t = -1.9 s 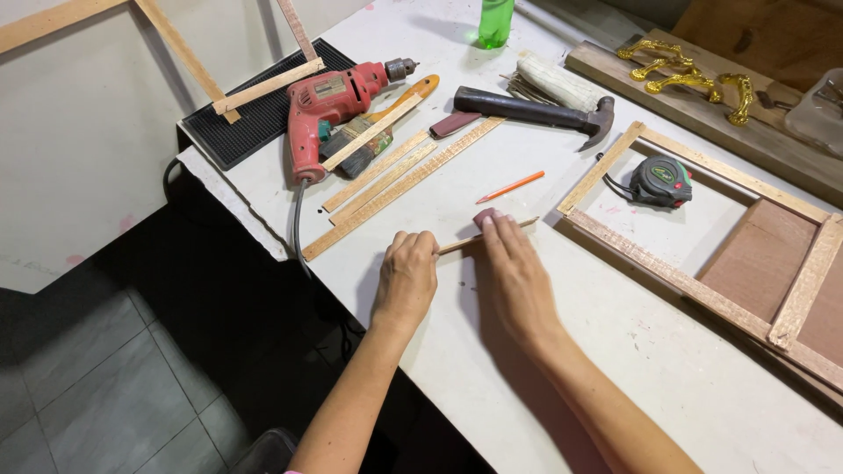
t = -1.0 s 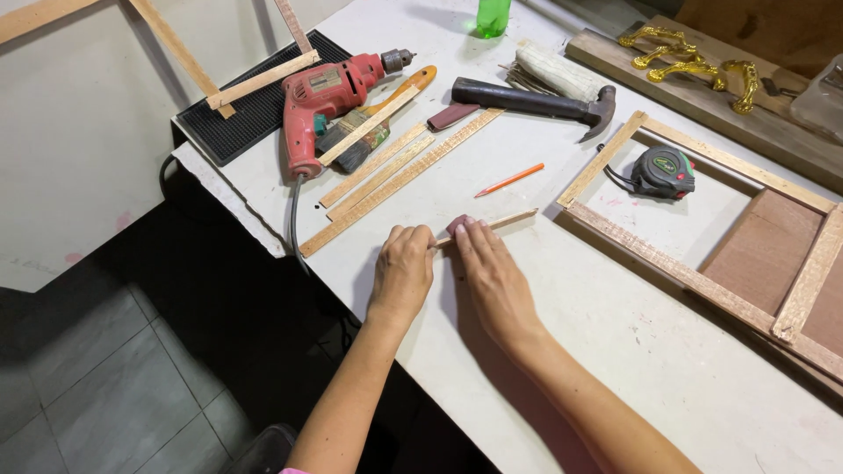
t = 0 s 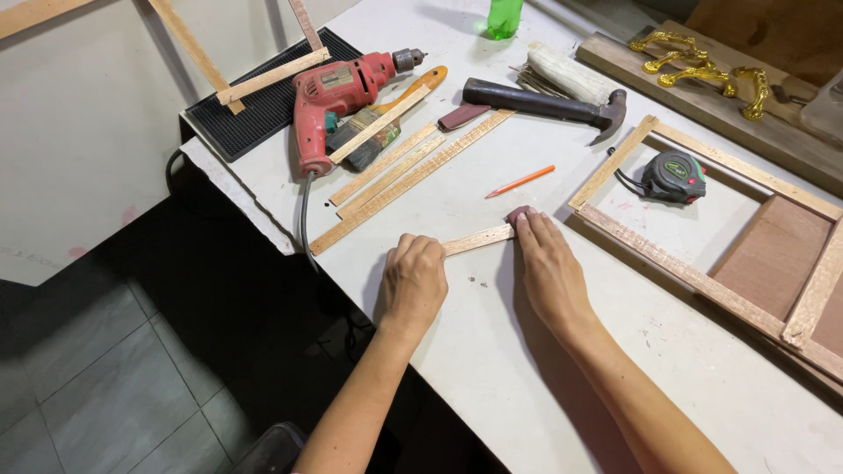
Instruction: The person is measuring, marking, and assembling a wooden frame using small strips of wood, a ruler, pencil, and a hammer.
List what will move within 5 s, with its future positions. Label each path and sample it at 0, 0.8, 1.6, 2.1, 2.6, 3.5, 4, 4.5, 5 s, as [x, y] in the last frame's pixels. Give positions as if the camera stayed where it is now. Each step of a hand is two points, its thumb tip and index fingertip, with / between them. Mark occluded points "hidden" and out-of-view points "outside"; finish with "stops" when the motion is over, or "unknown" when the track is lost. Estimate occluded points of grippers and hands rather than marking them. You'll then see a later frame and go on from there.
short wooden strip: [473, 241] [480, 242] [487, 237] [478, 240] [485, 240] [481, 248] stops
folded maroon sandpaper: [522, 220] [489, 230] [453, 242] [514, 221] [517, 222] [500, 228] [511, 235] [524, 235] [489, 240]
left hand: [439, 255]/[441, 258] [441, 255]/[443, 259] [441, 254]/[442, 258] [440, 254]/[444, 247] [443, 255]/[447, 253] [443, 255]/[447, 255] [436, 259]/[446, 253] [436, 261]/[446, 258] [482, 253]/[469, 240]
right hand: [543, 250]/[525, 212] [502, 264]/[488, 223] [472, 276]/[458, 233] [539, 258]/[515, 213] [539, 256]/[521, 213] [520, 264]/[502, 221] [536, 266]/[514, 228] [548, 267]/[525, 228] [503, 268]/[498, 226]

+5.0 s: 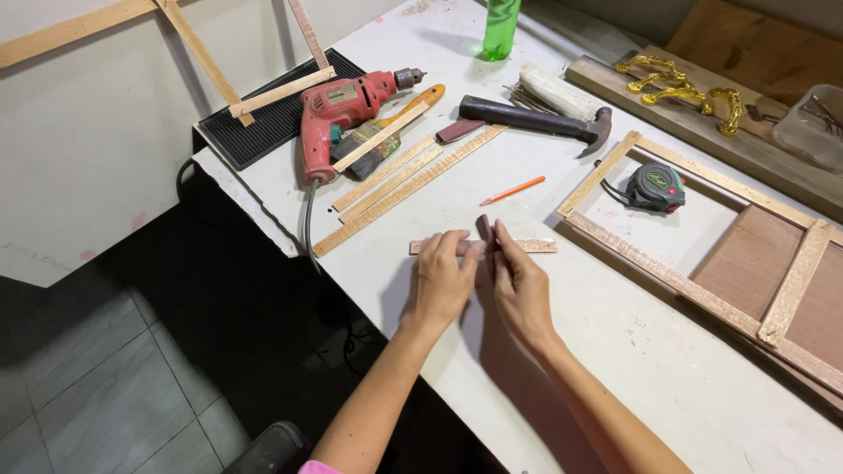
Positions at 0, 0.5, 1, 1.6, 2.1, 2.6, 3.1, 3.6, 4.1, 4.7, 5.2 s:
folded maroon sandpaper: [486, 236] [502, 240] [443, 214] [439, 211] [473, 226] [502, 241] [438, 208] [448, 213] [472, 264] [471, 285] [458, 292]
left hand: [479, 247]/[467, 235] [504, 253]/[499, 241] [448, 221]/[444, 215] [445, 218]/[441, 214] [478, 233]/[474, 232] [501, 251]/[500, 248] [442, 215]/[437, 214] [452, 221]/[449, 220] [469, 272]/[469, 264] [466, 269]/[470, 260] [455, 248]/[473, 235]
right hand: [500, 262]/[494, 222] [515, 260]/[511, 246] [514, 259]/[515, 245] [518, 260]/[518, 245] [519, 259]/[518, 244] [519, 261]/[519, 246] [519, 259]/[518, 245] [519, 260]/[518, 246] [509, 279]/[510, 258] [507, 289]/[496, 268] [498, 257]/[496, 242]

